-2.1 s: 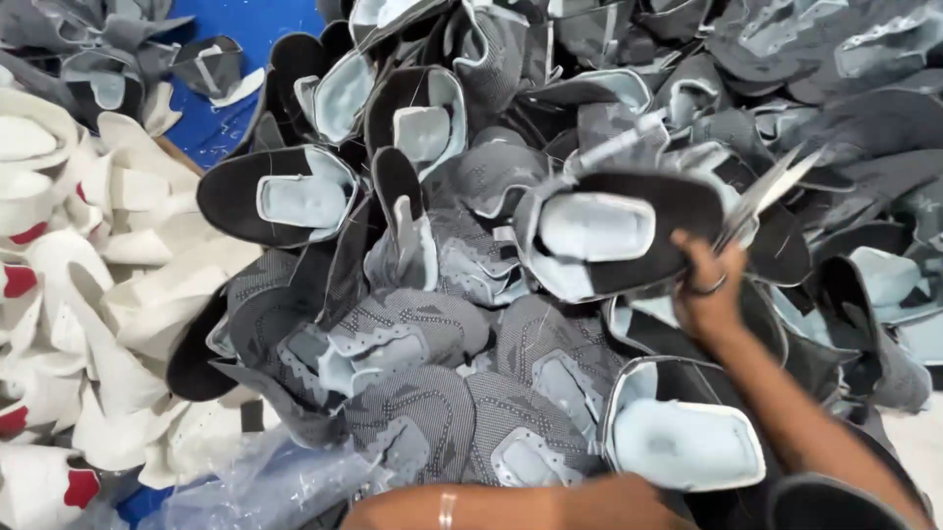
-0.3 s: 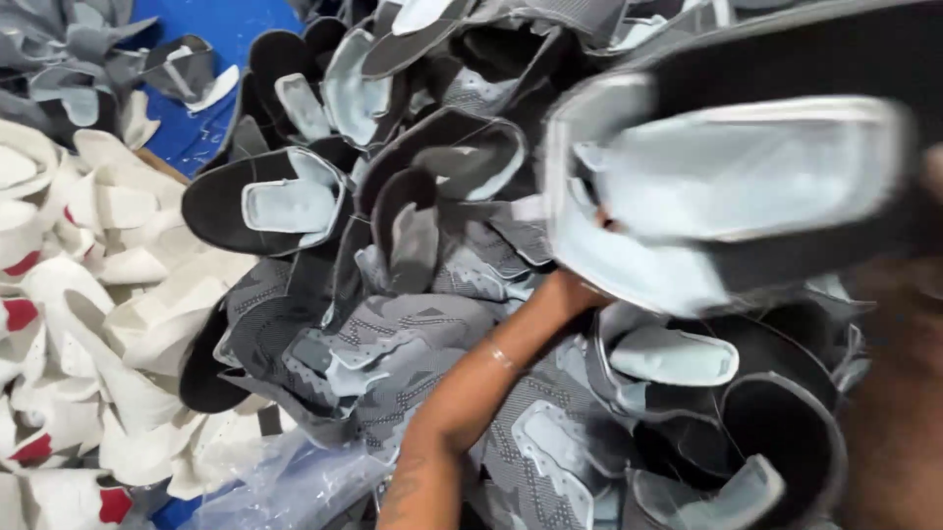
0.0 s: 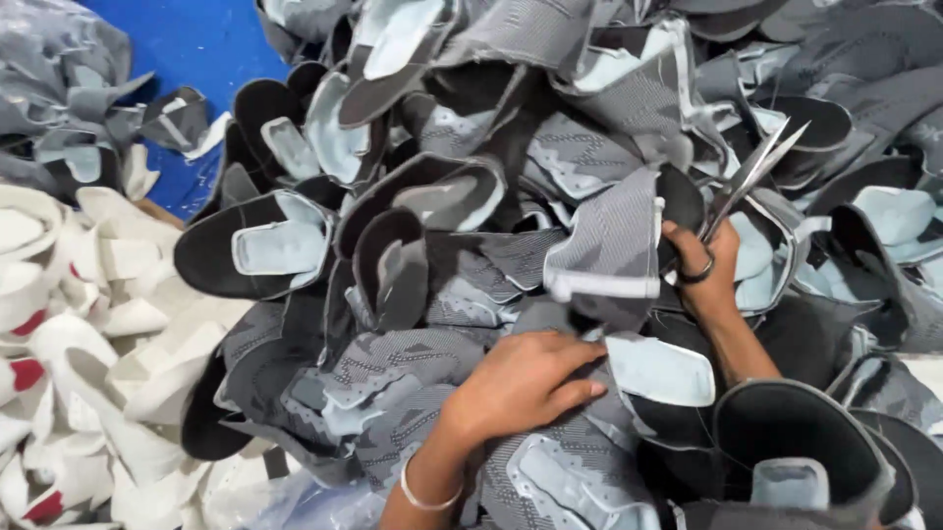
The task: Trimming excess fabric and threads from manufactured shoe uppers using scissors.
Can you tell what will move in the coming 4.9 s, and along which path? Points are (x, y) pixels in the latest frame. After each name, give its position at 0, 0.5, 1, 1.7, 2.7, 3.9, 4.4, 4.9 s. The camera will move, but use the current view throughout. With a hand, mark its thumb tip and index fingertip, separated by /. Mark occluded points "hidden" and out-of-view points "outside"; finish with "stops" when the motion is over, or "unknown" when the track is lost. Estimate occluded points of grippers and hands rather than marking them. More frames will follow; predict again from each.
metal scissors with dark handles: (729, 199) (727, 197) (744, 293) (679, 306) (697, 312) (735, 287) hidden hidden
grey knit shoe upper with pale blue tongue: (622, 243) (622, 249) (612, 250) (613, 252) (602, 249) (584, 260) (616, 239) (655, 251)
left hand: (596, 376)/(597, 345) (605, 265)/(608, 218) (591, 258)/(590, 251) (606, 262)/(592, 260) (614, 269)/(599, 261) (541, 258)/(526, 239) (580, 288)/(597, 273) (593, 337)/(593, 286)
right hand: (667, 226)/(670, 213) (671, 234)/(674, 211) (726, 331)/(725, 311) (686, 352)/(678, 342) (713, 356)/(700, 344) (758, 334)/(731, 314) unknown

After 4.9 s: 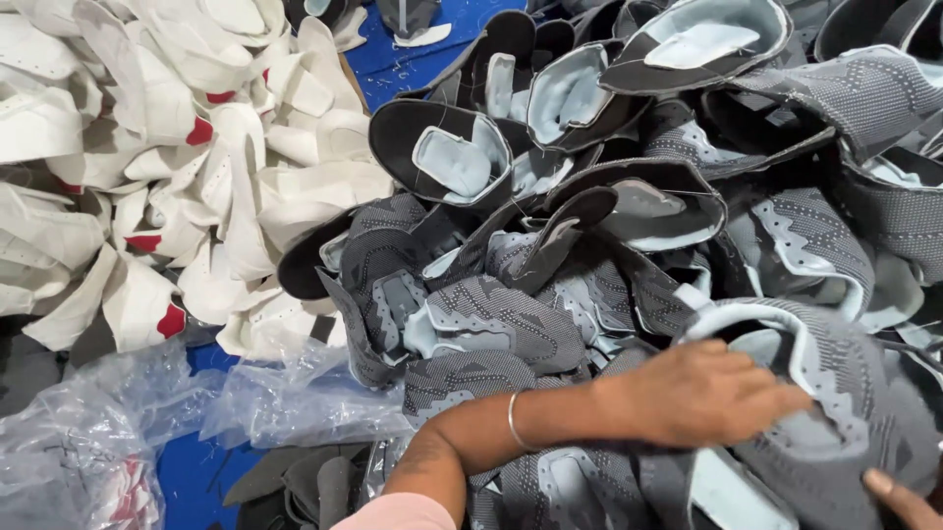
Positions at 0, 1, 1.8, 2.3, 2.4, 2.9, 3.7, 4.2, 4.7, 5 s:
metal scissors with dark handles: hidden (860, 447) (870, 419) (868, 422) (868, 421) (866, 426) (787, 472) (786, 462) (934, 450) (852, 391)
grey knit shoe upper with pale blue tongue: (810, 405) (766, 354) (754, 359) (753, 366) (754, 365) (754, 377) (749, 376) (750, 366) (749, 374) (727, 360)
left hand: (762, 446)/(802, 402) (737, 369)/(752, 356) (745, 373)/(755, 355) (746, 374)/(752, 363) (742, 366)/(756, 356) (770, 384)/(785, 357) (755, 368)/(751, 356) (752, 365)/(739, 355) (756, 375)/(762, 356) (748, 404)/(748, 383)
right hand: (935, 460)/(930, 445) (812, 438)/(811, 418) (800, 430)/(798, 444) (798, 434)/(811, 451) (797, 437)/(804, 416) (790, 444)/(790, 418) outside/(770, 517) (796, 503)/(770, 497) (862, 478)/(853, 452) (781, 427)/(780, 411)

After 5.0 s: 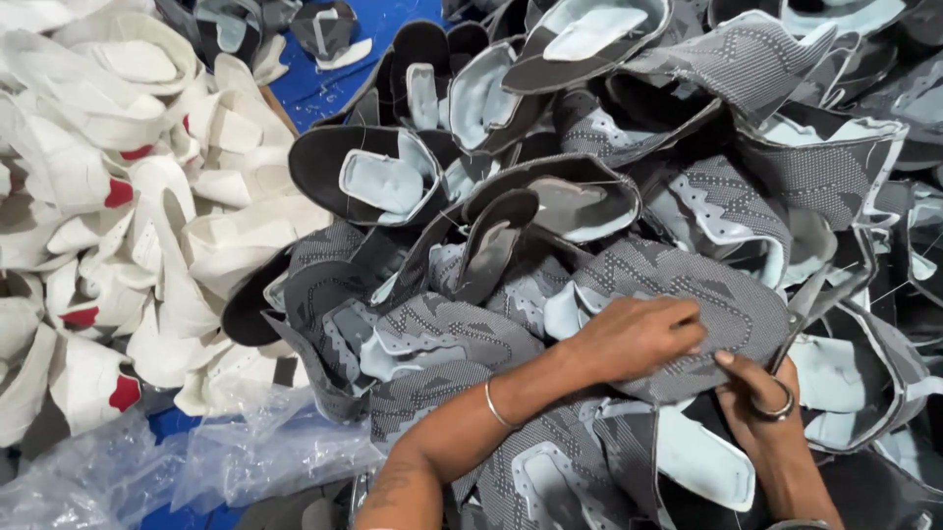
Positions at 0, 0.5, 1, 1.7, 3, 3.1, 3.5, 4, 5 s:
metal scissors with dark handles: (793, 324) (788, 349) (737, 434) (780, 417) (831, 370) (831, 369) (850, 405) (719, 420) (740, 413)
grey knit shoe upper with pale blue tongue: (673, 318) (669, 325) (677, 325) (673, 329) (762, 325) (762, 324) (767, 314) (717, 257) (749, 275)
left hand: (694, 358)/(689, 338) (666, 348)/(671, 337) (683, 322)/(668, 311) (609, 243)/(590, 254) (681, 359)/(731, 346) (668, 342)/(711, 324) (699, 401)/(716, 329) (646, 326)/(642, 283) (648, 345)/(666, 306)
right hand: (736, 371)/(735, 356) (726, 368)/(727, 372) (805, 467)/(734, 477) (817, 476)/(757, 460) (778, 378)/(784, 320) (763, 392)/(762, 354) (740, 380)/(778, 355) (689, 397)/(749, 385) (716, 465)/(716, 423)

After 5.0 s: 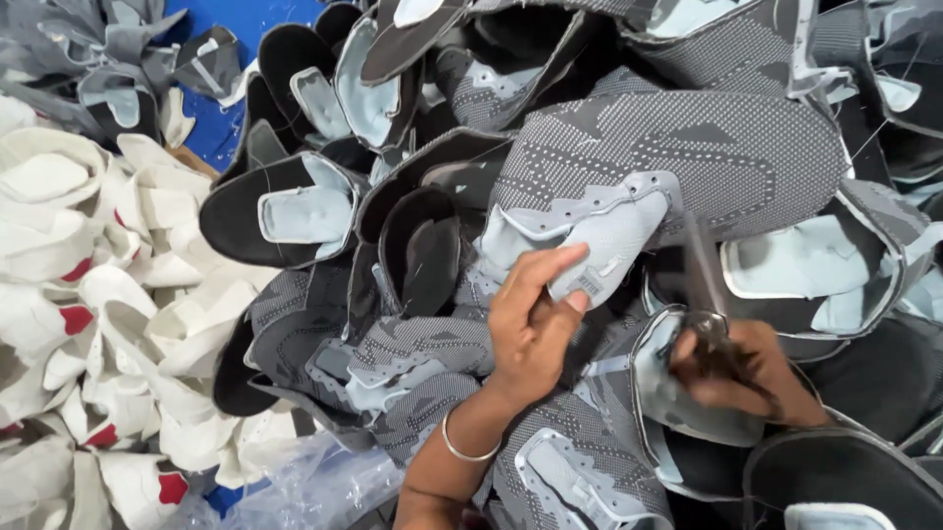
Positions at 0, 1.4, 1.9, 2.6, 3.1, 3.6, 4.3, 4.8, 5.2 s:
metal scissors with dark handles: (710, 321) (652, 346) (681, 342) (686, 348) (676, 347) (674, 334) (672, 332) (851, 276) (780, 247)
grey knit shoe upper with pale blue tongue: (660, 177) (649, 177) (652, 183) (652, 190) (653, 190) (658, 203) (650, 220) (658, 222) (663, 251)
left hand: (576, 295)/(576, 250) (564, 271)/(557, 265) (573, 279)/(555, 257) (575, 287)/(556, 267) (575, 283)/(556, 266) (575, 294)/(560, 274) (570, 292)/(547, 258) (601, 302)/(587, 252) (599, 249)/(581, 237)
right hand: (696, 386)/(690, 337) (732, 376)/(668, 390) (722, 377)/(664, 384) (725, 414)/(683, 403) (713, 405)/(661, 382) (677, 416)/(660, 361) (649, 358)/(673, 338) (729, 307)/(780, 256) (718, 304)/(705, 236)

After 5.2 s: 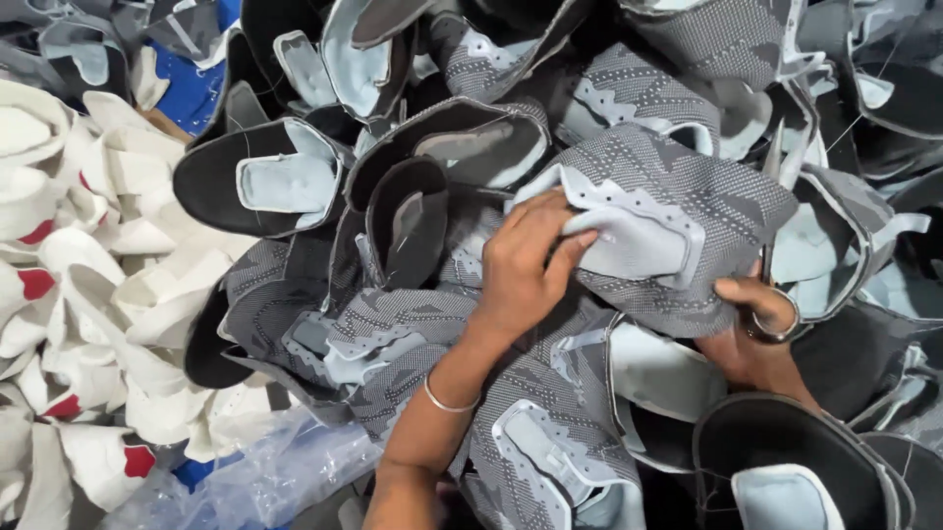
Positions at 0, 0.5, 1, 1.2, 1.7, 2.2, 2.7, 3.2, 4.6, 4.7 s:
metal scissors with dark handles: (771, 228) (808, 262) (805, 221) (791, 220) (763, 219) (764, 223) (796, 227) (861, 214) (789, 213) (804, 207)
grey knit shoe upper with pale blue tongue: (656, 228) (644, 233) (639, 223) (633, 222) (628, 232) (628, 235) (645, 231) (598, 270) (626, 284) (622, 288)
left hand: (594, 224)/(576, 211) (581, 210)/(569, 194) (554, 274)/(559, 184) (572, 239)/(559, 185) (553, 224)/(551, 188) (576, 234)/(561, 199) (623, 264)/(588, 245) (512, 237)/(511, 273) (621, 297)/(629, 247) (616, 303)/(617, 274)
right hand: (706, 284)/(697, 215) (690, 304)/(707, 265) (698, 289)/(702, 275) (694, 295)/(706, 278) (698, 294)/(720, 252) (689, 307)/(705, 290) (718, 300)/(721, 229) (762, 276)/(761, 215) (752, 296)/(730, 257) (763, 286)/(737, 243)

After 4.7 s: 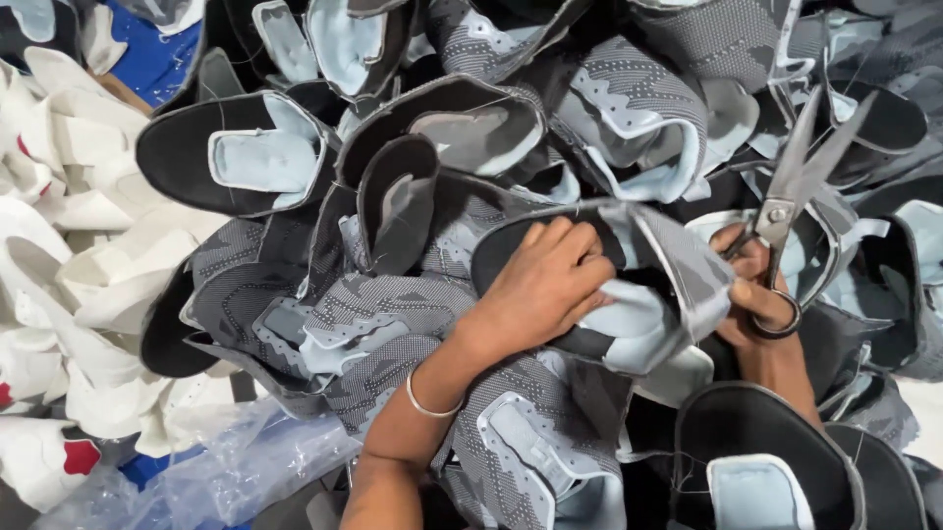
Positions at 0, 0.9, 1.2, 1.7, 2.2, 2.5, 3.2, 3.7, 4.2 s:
metal scissors with dark handles: (776, 216) (691, 293) (680, 285) (701, 281) (703, 269) (694, 266) (690, 284) (722, 282) (690, 278)
grey knit shoe upper with pale blue tongue: (607, 287) (570, 267) (579, 272) (576, 269) (574, 268) (573, 267) (580, 270) stops
left hand: (602, 301)/(605, 273) (553, 216)/(576, 191) (560, 214)/(588, 200) (564, 210)/(589, 194) (564, 213)/(591, 196) (558, 209)/(585, 196) (567, 213)/(594, 194) (573, 215)/(589, 188) (581, 224)/(586, 212)
right hand: (738, 289)/(714, 249) (686, 322)/(720, 289) (679, 317)/(708, 280) (698, 311)/(732, 282) (704, 291)/(735, 268) (718, 288)/(729, 272) (688, 312)/(720, 280) (698, 311)/(730, 293) (712, 312)/(727, 279)

